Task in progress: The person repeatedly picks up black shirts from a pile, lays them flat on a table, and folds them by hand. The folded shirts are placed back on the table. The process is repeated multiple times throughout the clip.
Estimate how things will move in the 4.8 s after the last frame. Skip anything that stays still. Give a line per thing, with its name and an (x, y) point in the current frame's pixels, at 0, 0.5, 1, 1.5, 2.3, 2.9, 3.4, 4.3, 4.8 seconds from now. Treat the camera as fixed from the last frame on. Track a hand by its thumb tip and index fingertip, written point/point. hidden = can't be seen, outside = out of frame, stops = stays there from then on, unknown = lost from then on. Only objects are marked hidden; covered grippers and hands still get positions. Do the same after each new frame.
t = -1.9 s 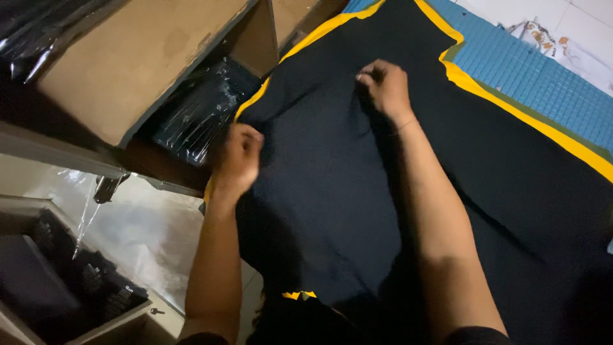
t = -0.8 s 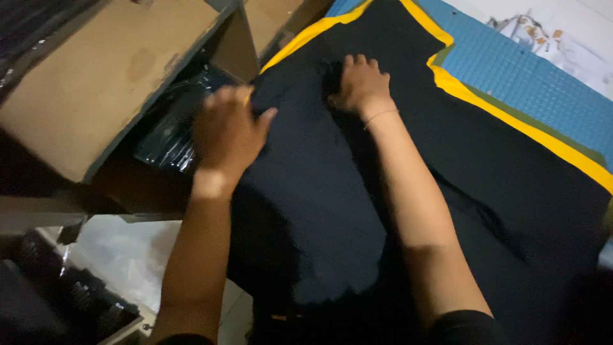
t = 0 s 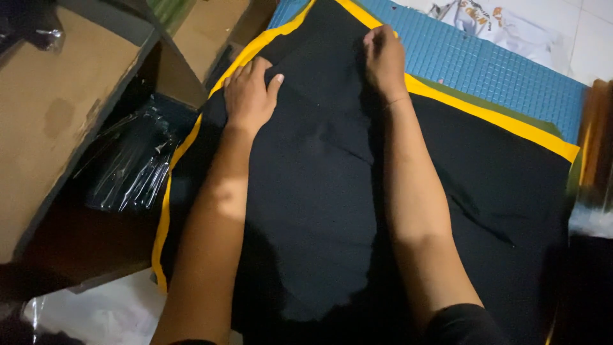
black T-shirt: (350, 206) (348, 202) (345, 203) (346, 204) (341, 200) (339, 195) (337, 194) (361, 208) (365, 201)
left hand: (277, 74)/(269, 66) (263, 60)/(257, 58) (266, 65)/(256, 61) (265, 65)/(257, 62) (262, 61)/(253, 58) (262, 61)/(256, 58) (265, 63)/(254, 56) (284, 309)/(292, 277) (256, 292)/(272, 292)
right hand: (368, 38)/(370, 38) (357, 12)/(361, 8) (340, 28)/(348, 30) (344, 24)/(349, 11) (457, 142)/(480, 140) (537, 145)/(555, 159) (544, 140)/(569, 140) (482, 335)/(507, 322) outside

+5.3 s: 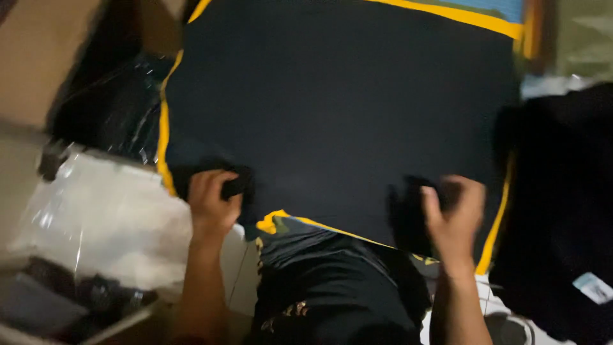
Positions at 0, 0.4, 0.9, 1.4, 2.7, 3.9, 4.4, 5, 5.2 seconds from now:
black T-shirt: (330, 115) (339, 130) (326, 123) (340, 121) (340, 104) stops
left hand: (239, 188)/(235, 178) (206, 168)/(191, 167) (194, 163)/(191, 167) (195, 173)/(177, 167) (288, 44)/(272, 16) (347, 71)/(350, 35) (354, 69)/(348, 36) (495, 154)/(503, 116) (487, 157)/(497, 122)
right hand: (423, 195)/(443, 186) (242, 191)/(223, 183) (227, 181)/(227, 177) (236, 217)/(224, 208) (447, 90)/(484, 73) (422, 61)/(441, 31) (428, 116)/(454, 93) outside outside

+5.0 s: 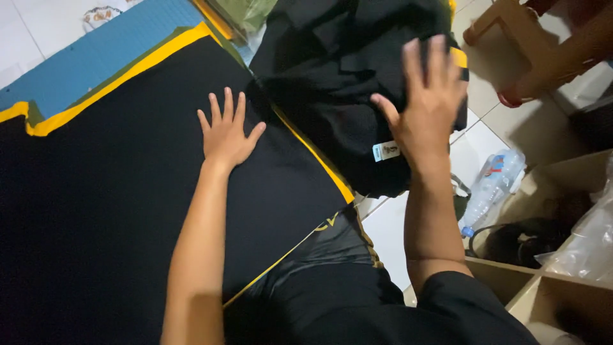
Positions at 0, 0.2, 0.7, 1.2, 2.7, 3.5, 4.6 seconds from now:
black T-shirt: (340, 53) (348, 54) (262, 80) (165, 150) (180, 175) (165, 163) (159, 157)
left hand: (262, 124)/(241, 95) (260, 132)/(242, 103) (130, 151)/(151, 122) (63, 199)/(74, 204) (88, 201)/(87, 205) (40, 207)/(21, 214) (107, 207)/(86, 206)
right hand: (380, 101)/(415, 42) (383, 99)/(381, 62) (169, 155)/(163, 134) (145, 125)/(132, 117) (225, 126)/(231, 116) (206, 127)/(228, 114) (199, 113)/(205, 98)

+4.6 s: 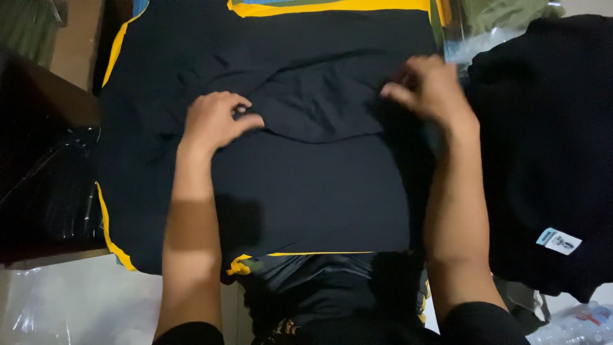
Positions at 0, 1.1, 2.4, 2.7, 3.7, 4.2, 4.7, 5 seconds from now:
black T-shirt: (311, 101) (308, 178) (281, 142) (286, 136) (269, 108) (274, 93) (285, 91) (295, 91)
left hand: (260, 119)/(245, 107) (228, 138)/(225, 128) (157, 42)/(137, 30) unknown
right hand: (388, 90)/(403, 79) (399, 142)/(408, 112) (406, 57)/(404, 40) (400, 33)/(410, 6) (266, 163)/(260, 159) (316, 87)/(316, 80) (317, 159)/(334, 105) (365, 157)/(363, 131)

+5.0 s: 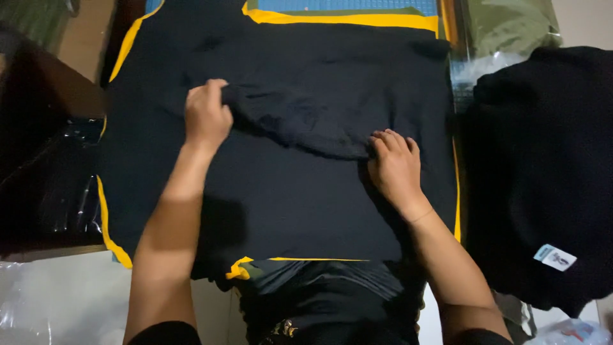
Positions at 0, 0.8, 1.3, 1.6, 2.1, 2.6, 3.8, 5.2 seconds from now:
black T-shirt: (306, 96) (287, 114) (284, 90) (280, 90) (278, 98) (275, 150) (251, 136) (251, 139)
left hand: (223, 108)/(225, 89) (145, 99)/(140, 125) (156, 50)/(132, 38) (157, 109)/(129, 100) (170, 160)/(156, 165) (87, 179)/(83, 172) (157, 180)/(156, 187) (109, 198)/(115, 192)
right hand: (370, 164)/(370, 139) (452, 85)/(444, 68) (403, 43)/(441, 11) (403, 72)/(438, 55) (406, 139)/(419, 137) (454, 152)/(450, 135) (235, 1)/outside (189, 27)/(201, 32)

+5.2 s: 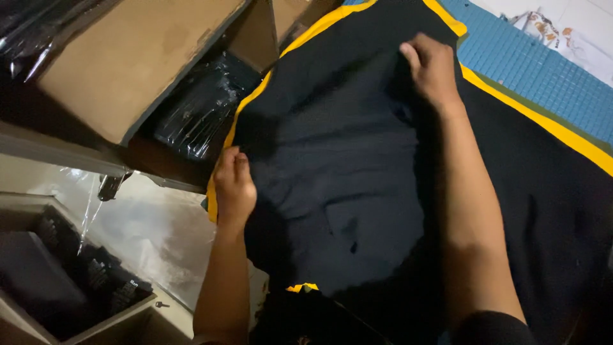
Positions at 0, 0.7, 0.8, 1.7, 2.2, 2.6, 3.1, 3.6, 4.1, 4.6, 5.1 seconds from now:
black T-shirt: (388, 182) (380, 168) (381, 168) (390, 175) (385, 173) (385, 166) (385, 171) (393, 184) (393, 187) (393, 188) (419, 200)
left hand: (242, 159)/(245, 153) (244, 151)/(239, 158) (244, 149)/(237, 153) (324, 44)/(318, 40) (315, 41)/(307, 43) (313, 37)/(303, 39) (310, 42)/(299, 42) (311, 38)/(305, 39) (313, 41)/(305, 42) (318, 42)/(311, 39) (373, 207)/(375, 193)
right hand: (400, 48)/(405, 57) (339, 24)/(351, 22) (337, 36)/(351, 29) (430, 33)/(443, 23) (427, 31)/(437, 35) outside (422, 11)/outside (523, 192)/(558, 178) outside (609, 188)/outside (522, 313)/(551, 314)

